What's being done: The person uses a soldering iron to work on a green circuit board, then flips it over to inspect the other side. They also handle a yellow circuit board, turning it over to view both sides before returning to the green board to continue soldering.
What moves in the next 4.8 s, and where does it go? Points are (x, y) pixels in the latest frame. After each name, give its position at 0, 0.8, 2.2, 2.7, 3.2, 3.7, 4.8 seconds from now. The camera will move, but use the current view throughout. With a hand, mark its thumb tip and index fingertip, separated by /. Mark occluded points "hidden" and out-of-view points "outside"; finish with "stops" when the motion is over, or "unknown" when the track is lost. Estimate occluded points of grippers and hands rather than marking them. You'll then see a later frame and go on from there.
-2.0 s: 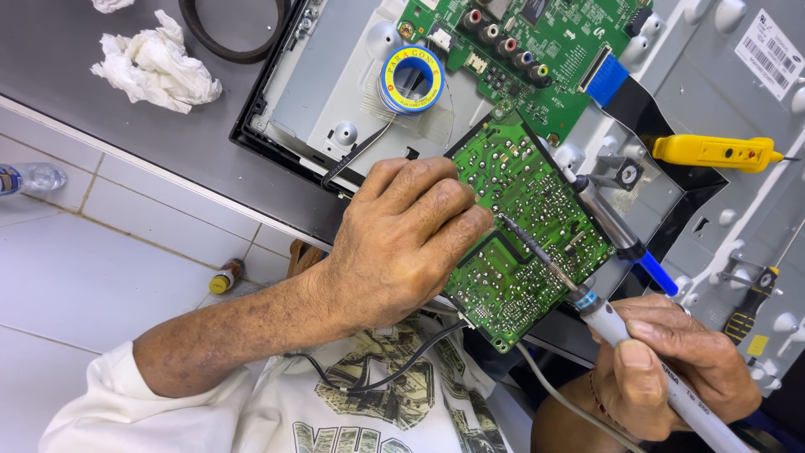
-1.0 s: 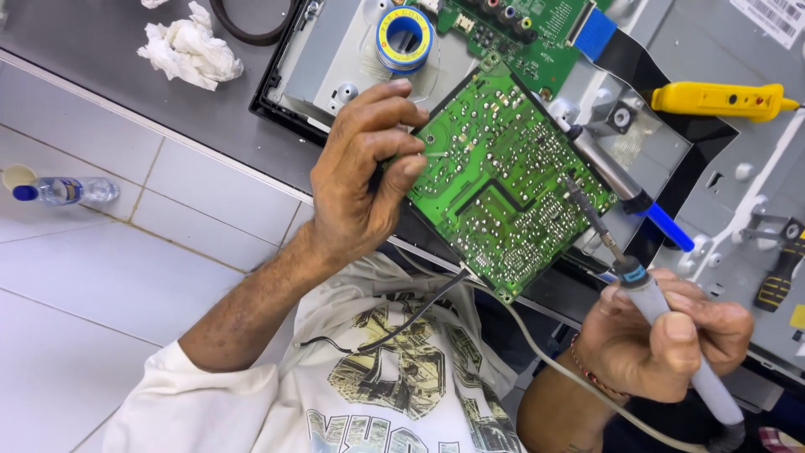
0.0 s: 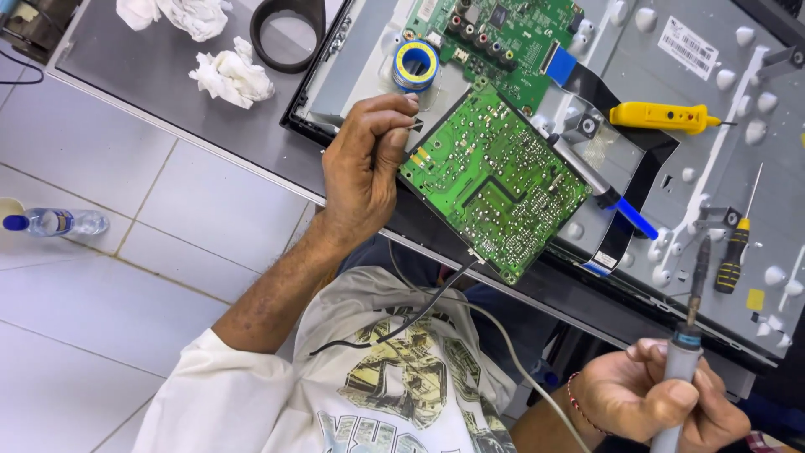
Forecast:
gray soldering iron: (680, 367) (422, 323) (278, 118) (303, 145) (255, 100) (234, 59) (248, 59)
thin solder wire strand: (424, 113) hidden (397, 130) stops
left hand: (399, 130)/(410, 124) (384, 165)/(378, 123) (276, 272)/(308, 200) (299, 314)/(338, 230) (235, 235)/(288, 176) (232, 192)/(271, 134) (231, 137)/(246, 107)
right hand: (691, 385)/(685, 380) (398, 345)/(427, 348) (438, 293)/(444, 263) (402, 259)/(424, 265) (479, 266)/(458, 250) (486, 261)/(476, 228) (450, 278)/(428, 256)

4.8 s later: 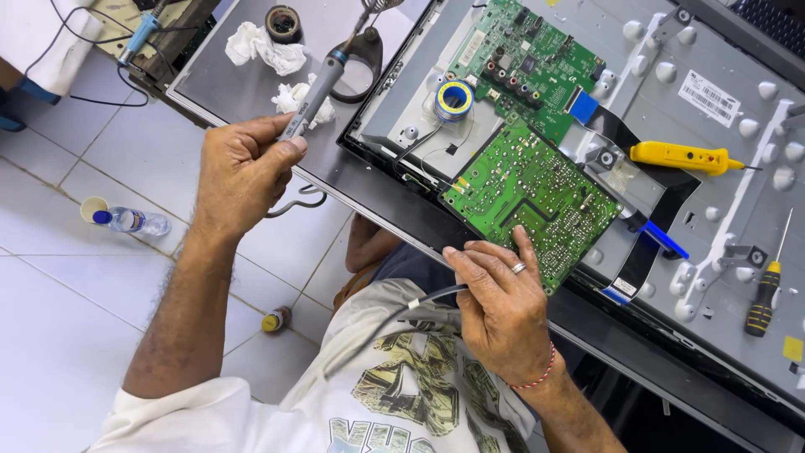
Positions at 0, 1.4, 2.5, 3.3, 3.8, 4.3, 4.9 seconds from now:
gray soldering iron: (322, 86) (333, 78) (367, 89) stops
green and yellow circuit board: (532, 204) (532, 204) (532, 204) (524, 209) (522, 214) (549, 234) (497, 285)
left hand: (300, 144)/(314, 122) (333, 133)/(318, 94) (451, 249)/(458, 232) (493, 252)/(498, 253) (482, 258)/(487, 256) (451, 249)/(460, 248) (500, 317)/(518, 294)
right hand: (466, 276)/(448, 253) (460, 297)/(452, 279) (572, 303)/(577, 274) (546, 295)/(541, 283) (533, 303)/(532, 292) (549, 326)/(554, 332) (550, 375)/(548, 362)

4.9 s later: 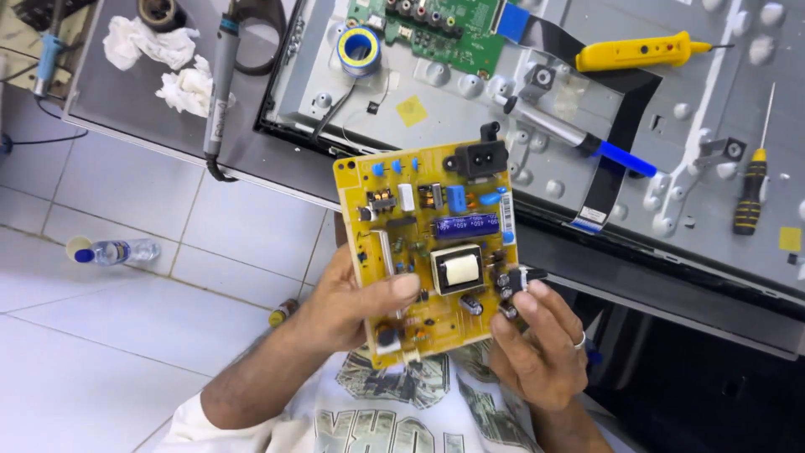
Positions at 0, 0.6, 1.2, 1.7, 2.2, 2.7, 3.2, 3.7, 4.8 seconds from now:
green and yellow circuit board: (430, 249) (453, 236) (468, 261) (471, 257) (465, 257) (463, 258) (427, 245) (469, 253) (489, 229)
left hand: (413, 290)/(439, 258) (446, 291)/(463, 257) (452, 305)/(464, 267) (459, 300)/(468, 252) (455, 298)/(463, 265) (452, 295)/(468, 260) (433, 293)/(452, 249) (409, 339)/(451, 266) (459, 282)/(478, 258)
right hand: (507, 329)/(499, 318) (528, 291)/(547, 272) (513, 264)/(526, 247) (516, 260)/(535, 256) (510, 260)/(532, 244) (511, 262)/(524, 250) (545, 298)/(595, 254) (543, 307)/(609, 242) (554, 290)/(607, 244)

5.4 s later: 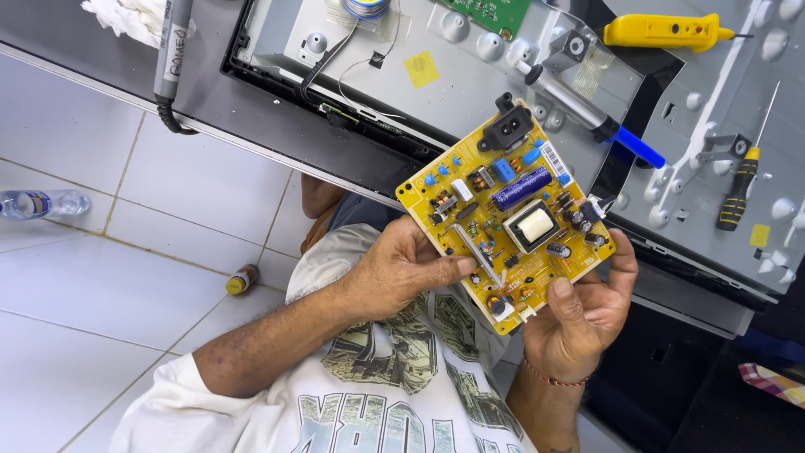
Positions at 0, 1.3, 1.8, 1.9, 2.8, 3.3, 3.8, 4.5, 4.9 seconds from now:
green and yellow circuit board: (506, 216) (501, 228) (496, 231) (492, 230) (489, 233) (490, 236) (500, 252) (487, 279) (487, 249)
left hand: (471, 267)/(491, 244) (479, 277)/(499, 264) (470, 276)/(494, 253) (466, 270)/(486, 248) (459, 264)/(474, 240) (442, 269)/(462, 262) (441, 267)/(466, 270) (381, 217)/(437, 209) (416, 245)/(458, 235)
right hand: (560, 283)/(614, 237) (533, 233)/(559, 202) (537, 224)/(571, 194) (541, 229)/(573, 198) (536, 251)/(559, 225) (538, 261)/(591, 217) (539, 275)/(562, 235) (519, 347)/(513, 339) (488, 310)/(490, 315)

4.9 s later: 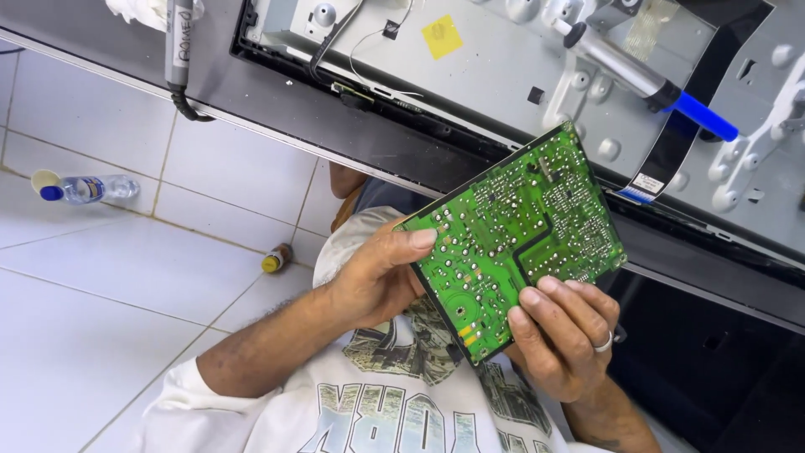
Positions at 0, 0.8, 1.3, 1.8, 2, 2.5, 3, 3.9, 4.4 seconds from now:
gray soldering iron: (180, 15) (180, 15) (180, 15) outside outside outside (557, 10) (694, 298) outside
green and yellow circuit board: (513, 242) (376, 238) (154, 269) (35, 214) outside outside (217, 164) (481, 160) (485, 165)
left hand: (433, 239)/(482, 226) (318, 203)/(356, 231) (66, 252)/(189, 209) outside outside outside (80, 175)/(127, 126) (437, 176)/(427, 162) (429, 189)/(444, 154)
right hand: (514, 307)/(516, 313) (469, 327)/(497, 310) outside outside outside outside (518, 35)/(569, 10) (697, 315)/(727, 312) (789, 350)/(785, 355)

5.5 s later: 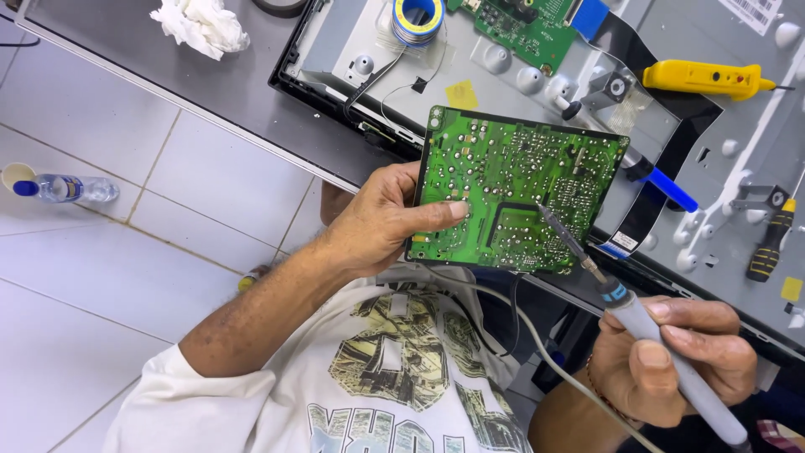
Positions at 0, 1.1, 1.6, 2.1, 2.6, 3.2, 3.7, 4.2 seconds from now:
gray soldering iron: (640, 325) (607, 293) (594, 281) (587, 278) (581, 277) (574, 287) (575, 283) (572, 281)
green and yellow circuit board: (513, 193) (494, 190) stops
right hand: (655, 343)/(673, 338) (621, 307)/(642, 304) (607, 291)/(623, 287) (596, 288)/(615, 282) (590, 290)/(611, 287) (574, 306)/(606, 304) (577, 287)/(607, 303) (575, 284)/(603, 300)

